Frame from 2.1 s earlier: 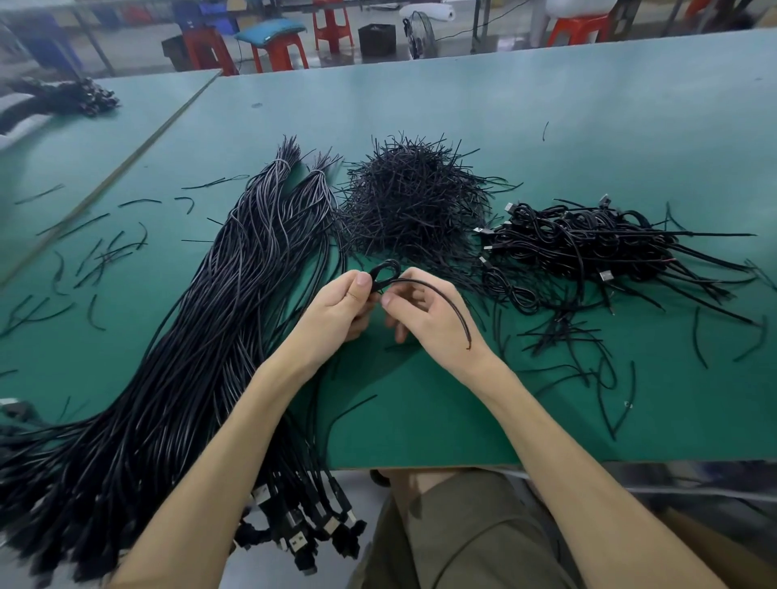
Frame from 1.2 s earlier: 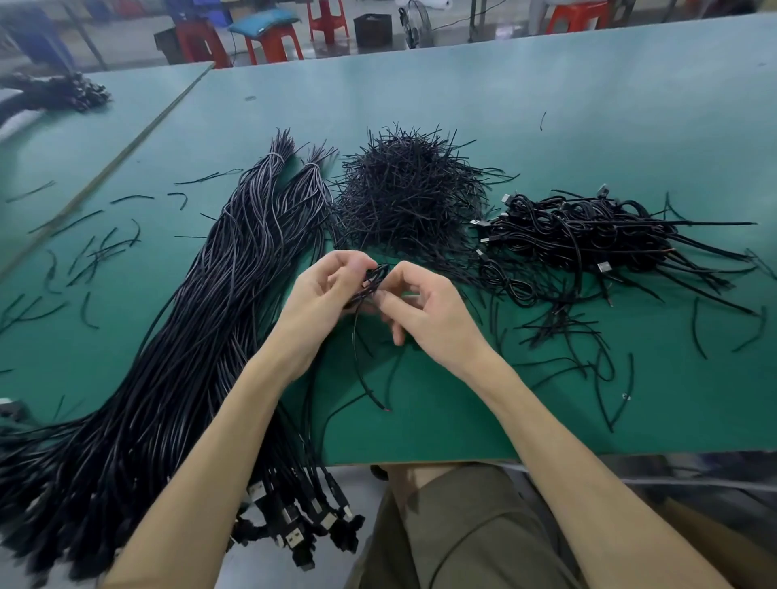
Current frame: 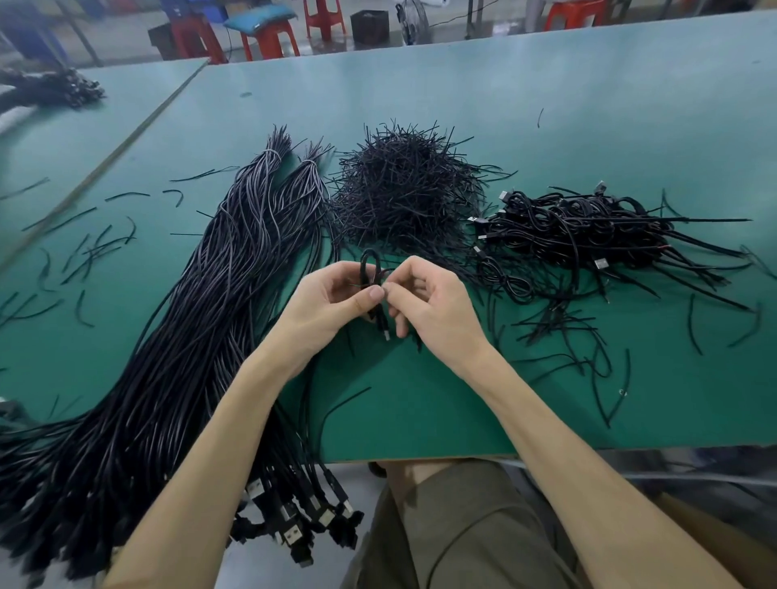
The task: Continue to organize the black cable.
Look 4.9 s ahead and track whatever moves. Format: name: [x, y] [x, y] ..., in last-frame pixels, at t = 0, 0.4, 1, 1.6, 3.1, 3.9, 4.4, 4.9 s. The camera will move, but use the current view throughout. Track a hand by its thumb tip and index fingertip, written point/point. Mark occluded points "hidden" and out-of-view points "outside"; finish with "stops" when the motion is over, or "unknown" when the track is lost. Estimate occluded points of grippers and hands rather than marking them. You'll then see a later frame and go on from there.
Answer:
black USB cable: [374, 289] [364, 285] [372, 279] [364, 286] [374, 289] [356, 286] [377, 293] [406, 289]
left hand: [382, 292]/[381, 275] [374, 292]/[374, 280] [364, 278]/[370, 275] [364, 300]/[374, 283] [374, 297]/[382, 276] [360, 262]/[367, 261] [383, 280]/[396, 285] [387, 282]/[398, 286]
right hand: [388, 287]/[393, 297] [388, 284]/[388, 295] [389, 282]/[391, 292] [383, 288]/[387, 298] [392, 289]/[393, 298] [365, 296]/[365, 279] [376, 278]/[382, 269] [412, 289]/[412, 286]

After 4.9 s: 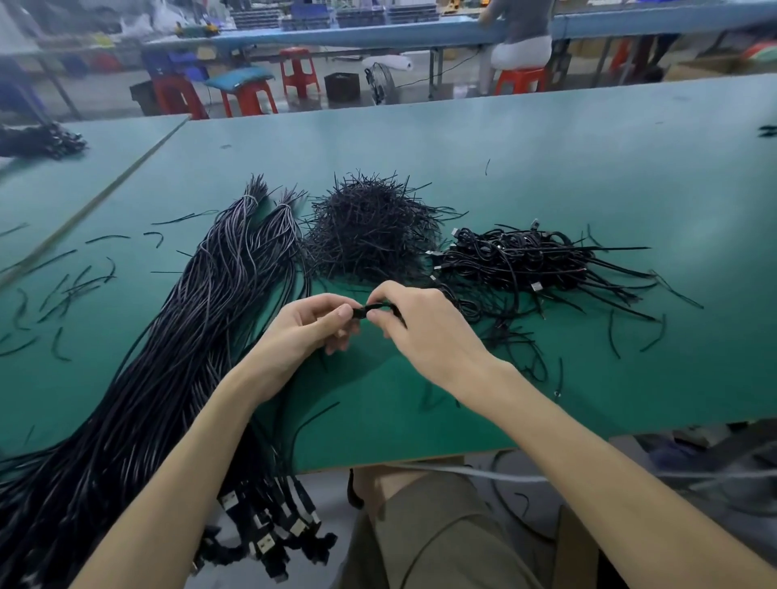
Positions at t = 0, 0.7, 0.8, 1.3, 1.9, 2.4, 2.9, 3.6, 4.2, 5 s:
black USB cable: [368, 311] [359, 304] [382, 275] [478, 239] hidden hidden hidden hidden hidden hidden
black USB cable: hidden hidden hidden hidden [290, 314] [340, 311] [337, 232] [350, 295] [328, 340] [345, 334]
left hand: [351, 305]/[362, 310] [350, 298]/[346, 309] [349, 299]/[344, 300] [299, 316]/[276, 321] [298, 312]/[279, 327] [342, 303]/[347, 326] [278, 245]/[291, 228] [324, 294]/[345, 296] [274, 258]/[277, 281] [295, 259]/[301, 277]
right hand: [372, 310]/[373, 309] [362, 304]/[366, 295] [385, 279]/[393, 271] [479, 245]/[499, 236] [469, 259]/[477, 237] [375, 319]/[350, 317] [440, 289]/[421, 298] [403, 309]/[402, 330] [373, 361]/[388, 390] [363, 322]/[391, 371]

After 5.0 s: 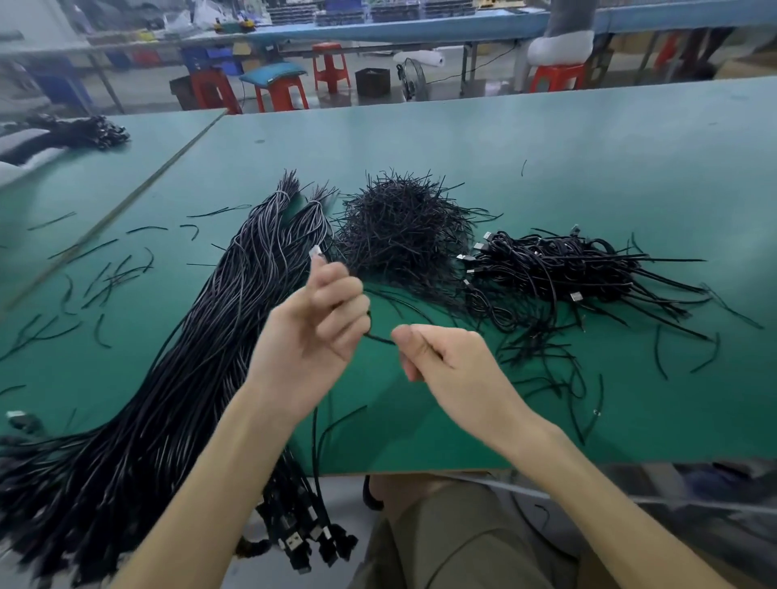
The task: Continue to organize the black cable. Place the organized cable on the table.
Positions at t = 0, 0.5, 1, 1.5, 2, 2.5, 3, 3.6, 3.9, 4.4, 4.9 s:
black USB cable: [378, 339] [356, 313] [359, 304] [363, 317] [365, 330] [375, 330] [390, 342] [374, 359] [384, 351] [381, 354] [385, 357]
left hand: [330, 260]/[337, 280] [333, 282]/[384, 274] [371, 304]/[394, 328] [338, 269]/[355, 290] [345, 281]/[362, 309] [370, 296]/[391, 316] [394, 335]/[407, 356] [388, 353]/[378, 355] [386, 350]/[386, 366] [381, 342]/[382, 345] [377, 344]/[374, 346]
right hand: [397, 328]/[423, 379] [378, 314]/[418, 359] [391, 283]/[417, 333] [378, 327]/[386, 365] [371, 339]/[375, 286] [380, 351]/[371, 312] [382, 363]/[375, 325] [396, 364]/[388, 366] [405, 366]/[382, 338] [403, 368]/[382, 311] [412, 365]/[389, 320]

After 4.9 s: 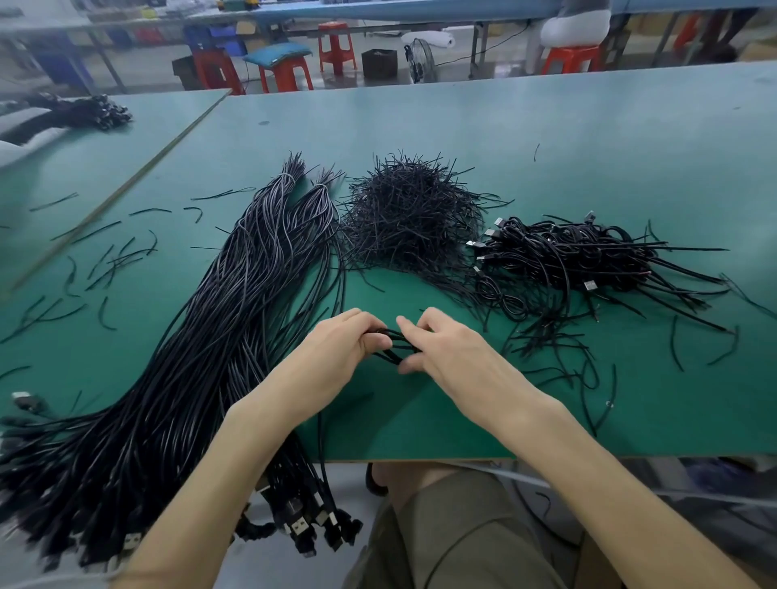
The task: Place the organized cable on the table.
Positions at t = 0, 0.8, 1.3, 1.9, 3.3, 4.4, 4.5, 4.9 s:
black USB cable: [392, 345] [389, 339] [388, 345] [376, 284] [366, 279] [379, 308] [374, 303] [374, 302]
short black twist tie: hidden hidden hidden hidden [383, 293] [369, 313] stops
left hand: [385, 331]/[381, 333] [382, 320]/[385, 325] [390, 321]/[376, 356] [367, 271]/[355, 317] [354, 270]/[358, 314] [368, 293]/[362, 333] [364, 292]/[353, 324] [357, 290]/[348, 323]
right hand: [420, 353]/[397, 307] [388, 356]/[405, 311] [428, 354]/[413, 352] [390, 270]/[404, 257] [389, 300]/[392, 314] [364, 329]/[366, 295] [365, 322]/[374, 302] [361, 316]/[386, 323]

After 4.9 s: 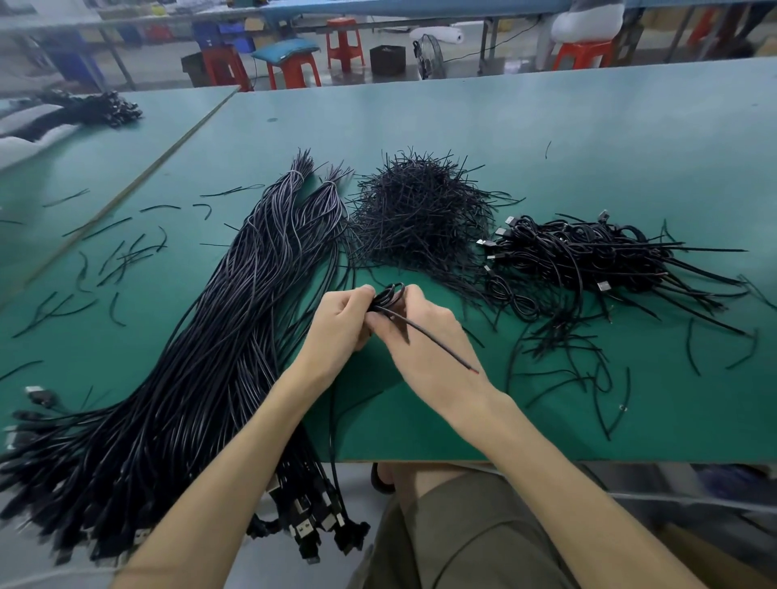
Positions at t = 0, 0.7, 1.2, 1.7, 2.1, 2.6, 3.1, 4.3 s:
black USB cable: [384, 301] [383, 299] [394, 306] [396, 308] [398, 322] [397, 321] [394, 333] [387, 333]
short black twist tie: [374, 308] [376, 309] [399, 309] [405, 310] [400, 326] [408, 323] [396, 329] [390, 337]
left hand: [367, 289]/[357, 322] [368, 284]/[356, 319] [398, 301]/[408, 304] [364, 271]/[385, 288] [399, 326]/[413, 315] [371, 333]/[401, 328] [394, 330]/[398, 325] [380, 338]/[395, 338]
right hand: [370, 315]/[395, 322] [379, 312]/[376, 333] [403, 310]/[402, 337] [411, 316]/[427, 342] [406, 333]/[426, 355] [415, 317]/[421, 346] [403, 326]/[415, 348] [400, 335]/[407, 366]

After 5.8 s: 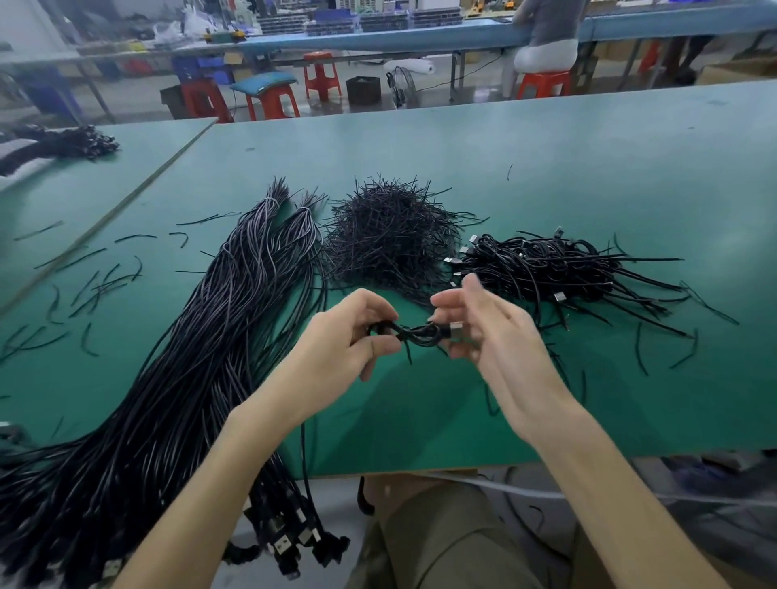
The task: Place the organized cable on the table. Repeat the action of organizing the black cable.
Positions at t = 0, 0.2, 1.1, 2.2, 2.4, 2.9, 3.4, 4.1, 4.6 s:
black USB cable: [410, 333] [407, 341] [504, 254] hidden hidden hidden hidden hidden hidden
black USB cable: hidden hidden hidden [340, 345] [342, 364] [342, 316] [335, 370] [316, 286] [350, 331]
left hand: [390, 340]/[392, 322] [394, 348]/[395, 328] [284, 329]/[272, 336] [345, 344]/[335, 383] [325, 392]/[314, 426] [345, 340]/[355, 359] [321, 417]/[302, 453] [304, 302]/[322, 325] [295, 323]/[318, 322]
right hand: [458, 284]/[429, 305] [412, 355]/[409, 337] [498, 259]/[512, 250] [345, 352]/[336, 344] [381, 324]/[385, 332] [354, 330]/[351, 271] [415, 342]/[370, 339] [350, 335]/[342, 306] [417, 329]/[418, 359]

